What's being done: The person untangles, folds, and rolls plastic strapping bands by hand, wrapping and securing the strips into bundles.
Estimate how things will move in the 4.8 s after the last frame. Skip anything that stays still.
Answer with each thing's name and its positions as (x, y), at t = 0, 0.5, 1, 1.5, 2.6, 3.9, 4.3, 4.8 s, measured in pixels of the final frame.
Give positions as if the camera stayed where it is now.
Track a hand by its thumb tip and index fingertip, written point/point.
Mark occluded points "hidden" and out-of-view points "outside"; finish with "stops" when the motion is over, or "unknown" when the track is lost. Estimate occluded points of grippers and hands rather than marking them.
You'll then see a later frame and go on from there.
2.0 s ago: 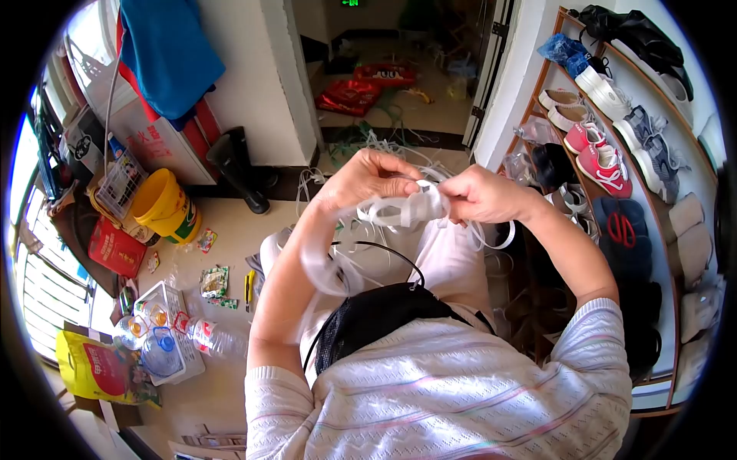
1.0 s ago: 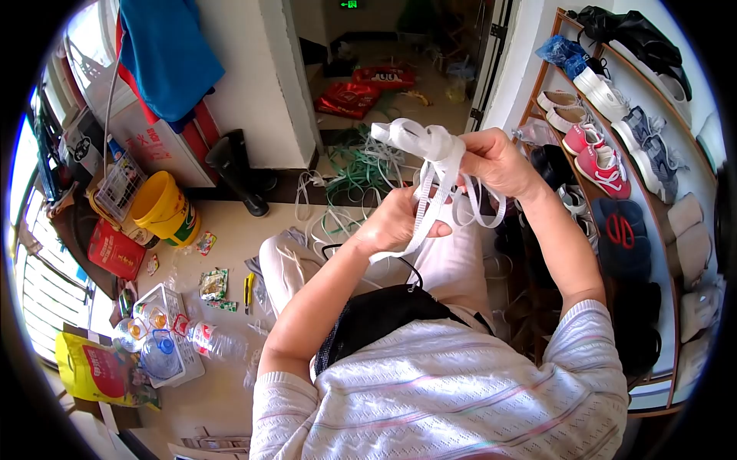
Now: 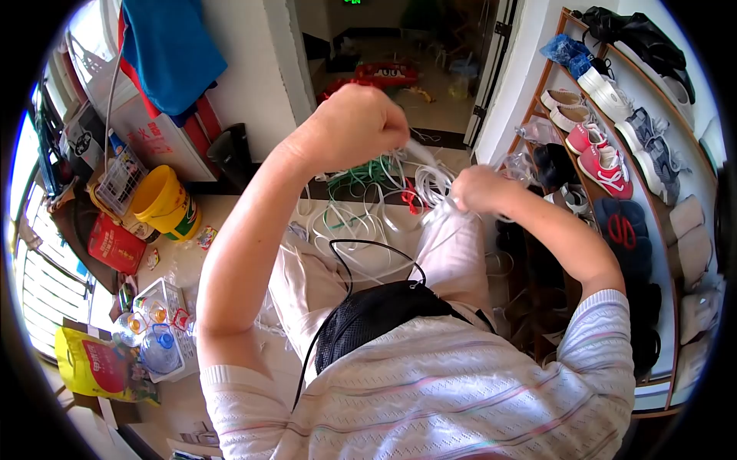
white strapping band bundle: (438, 201) (435, 131) (405, 170) (388, 170) (404, 225) (410, 261) (417, 147) (390, 170)
left hand: (401, 136)/(398, 128) (440, 215)/(436, 205) (414, 173)/(425, 187) (414, 171)/(412, 185) (406, 211)/(409, 201) (417, 224)/(426, 217) (432, 214)/(439, 195) (426, 191)/(441, 184)
right hand: (453, 207)/(462, 205) (453, 138)/(458, 139) (431, 181)/(435, 191) (414, 192)/(420, 183) (447, 228)/(444, 235) (450, 247)/(450, 250) (444, 164)/(452, 178) (425, 203)/(428, 196)

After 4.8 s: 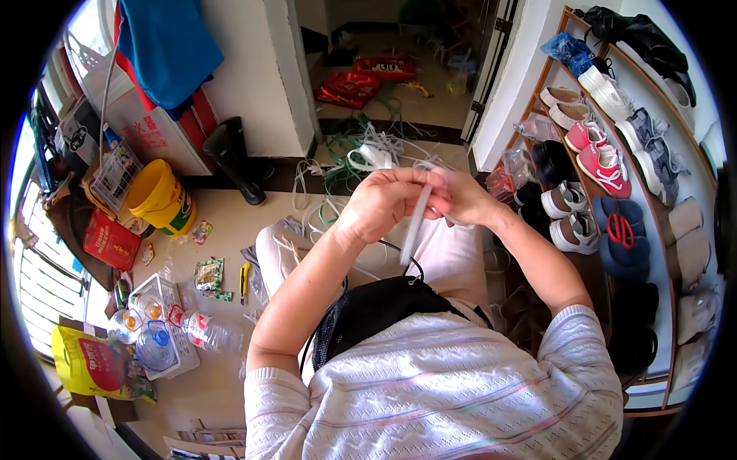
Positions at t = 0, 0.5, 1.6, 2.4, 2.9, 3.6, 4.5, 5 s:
white strapping band bundle: (389, 164) (394, 210) (411, 154) (407, 153) (401, 156) (395, 154) stops
left hand: (427, 186)/(443, 180) (400, 181)/(408, 171) (420, 218)/(423, 210) (401, 201)/(401, 219) (395, 205)/(394, 223) (404, 194)/(407, 213) (399, 193)/(404, 207) (401, 203)/(404, 205)
right hand: (425, 198)/(427, 191) (433, 233)/(426, 228) (422, 177)/(415, 178) (418, 176)/(414, 177) (414, 180)/(409, 169) stops

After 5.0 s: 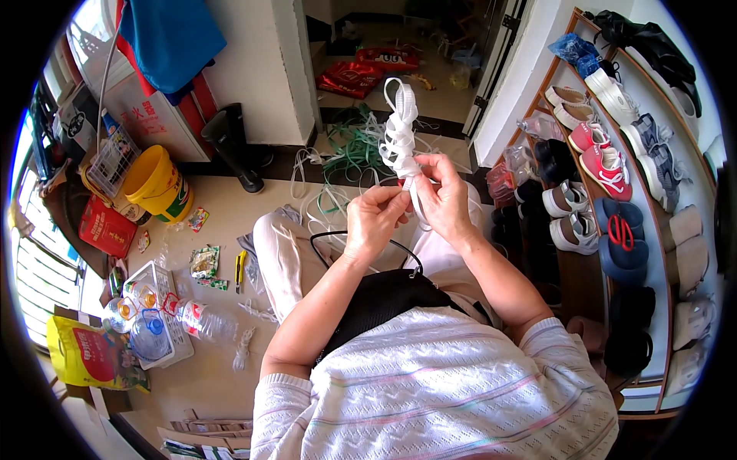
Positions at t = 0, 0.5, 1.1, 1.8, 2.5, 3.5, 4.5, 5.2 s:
white strapping band bundle: (401, 144) (400, 147) (394, 151) (388, 153) (381, 162) (389, 159) (393, 159) (399, 168)
left hand: (407, 194)/(409, 196) (406, 200)/(406, 201) (396, 206)/(396, 199) (388, 199)/(387, 194) (396, 209)/(397, 212) (393, 205)/(394, 204) (394, 202)/(395, 208) (387, 201)/(390, 204)
right hand: (417, 176)/(417, 162) (415, 181)/(418, 170) (412, 191)/(414, 177) (409, 195)/(410, 182) (402, 210)/(410, 193) (407, 198)/(410, 187) (405, 207)/(392, 171) (401, 214)/(401, 180)

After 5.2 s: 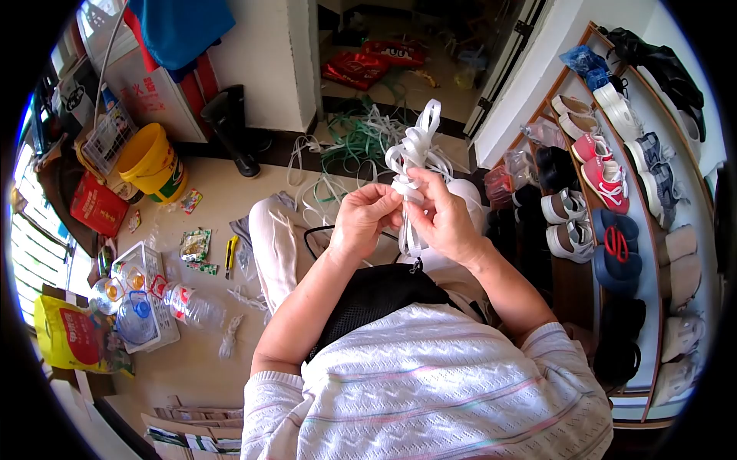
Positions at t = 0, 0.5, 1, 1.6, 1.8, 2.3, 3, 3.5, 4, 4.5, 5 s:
white strapping band bundle: (410, 161) (399, 147) (206, 192) hidden hidden hidden hidden hidden hidden hidden hidden
long white strapping band: hidden hidden hidden hidden (338, 203) (338, 203) (338, 203) (344, 208) (321, 155) (363, 80) (405, 51)
left hand: (395, 193)/(398, 197) (415, 211)/(420, 194) (232, 230)/(221, 212) (244, 259)/(231, 253) (261, 170)/(255, 164) (309, 125)/(306, 122) (291, 139)/(291, 137) (299, 134)/(299, 132) (309, 145)/(307, 146) (318, 110)/(323, 113) (323, 108)/(328, 110)
right hand: (409, 208)/(412, 173) (407, 183)/(419, 140) (456, 192)/(455, 173) (459, 178)/(461, 169) (451, 182)/(455, 176) (423, 189)/(424, 190) (312, 227)/(312, 232) (317, 252)/(314, 250) (313, 181)/(304, 185) (400, 67)/(394, 67) (462, 28)/(459, 22)

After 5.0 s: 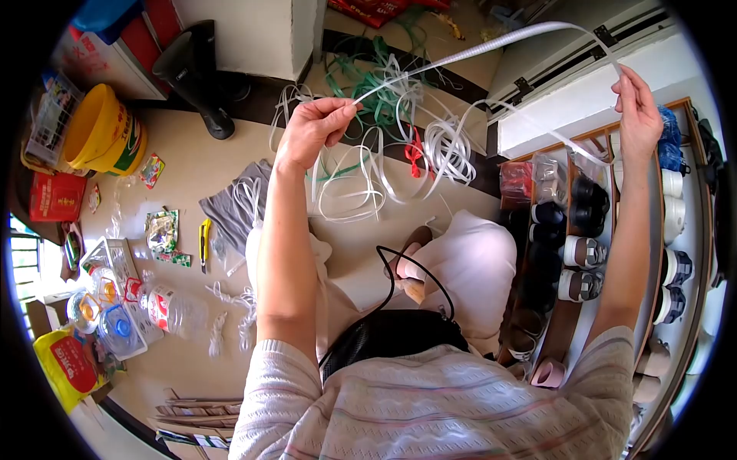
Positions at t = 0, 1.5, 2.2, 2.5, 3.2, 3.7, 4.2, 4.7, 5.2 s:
long white strapping band: (507, 39) (385, 169) (365, 161) (391, 152) (414, 176) (421, 185) (416, 194) (414, 183) (391, 173)
left hand: (352, 108)/(357, 108) (352, 102)/(358, 98) (321, 105)/(336, 98) (359, 119)/(366, 96) (416, 162)/(415, 161) (418, 190)/(414, 180) (413, 203)/(404, 195) (412, 172)/(413, 170) (361, 118)/(366, 105)
right hand: (623, 80)/(620, 64) (407, 138)/(404, 153) (379, 181)/(378, 193) (405, 173)/(406, 188) (425, 155)/(428, 171) (432, 186)/(434, 177) (427, 189)/(426, 185) (423, 174)/(424, 172) (424, 167)/(419, 168)

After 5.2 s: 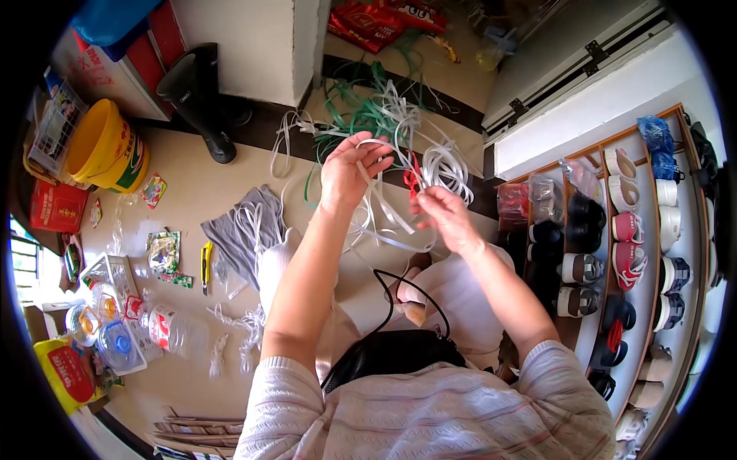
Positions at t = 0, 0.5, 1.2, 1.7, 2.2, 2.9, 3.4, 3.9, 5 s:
long white strapping band: (391, 201) (385, 191) (393, 205) (420, 217) (422, 203) (415, 188) (439, 180) (397, 165) (405, 146)
left hand: (362, 149)/(367, 136) (351, 149)/(357, 148) (372, 167)/(389, 157) (425, 211)/(411, 217) (418, 196)/(407, 206) (420, 171)/(428, 176) (425, 207)/(418, 211) (376, 158)/(377, 145) (380, 141)/(379, 127)
right hand: (422, 196)/(418, 196) (416, 211)/(407, 216) (412, 216)/(407, 224) (434, 212)/(423, 211) (433, 212)/(432, 208) (443, 144)/(433, 142) (493, 112)/(481, 126) (469, 134)/(457, 148) (408, 158)/(399, 173)

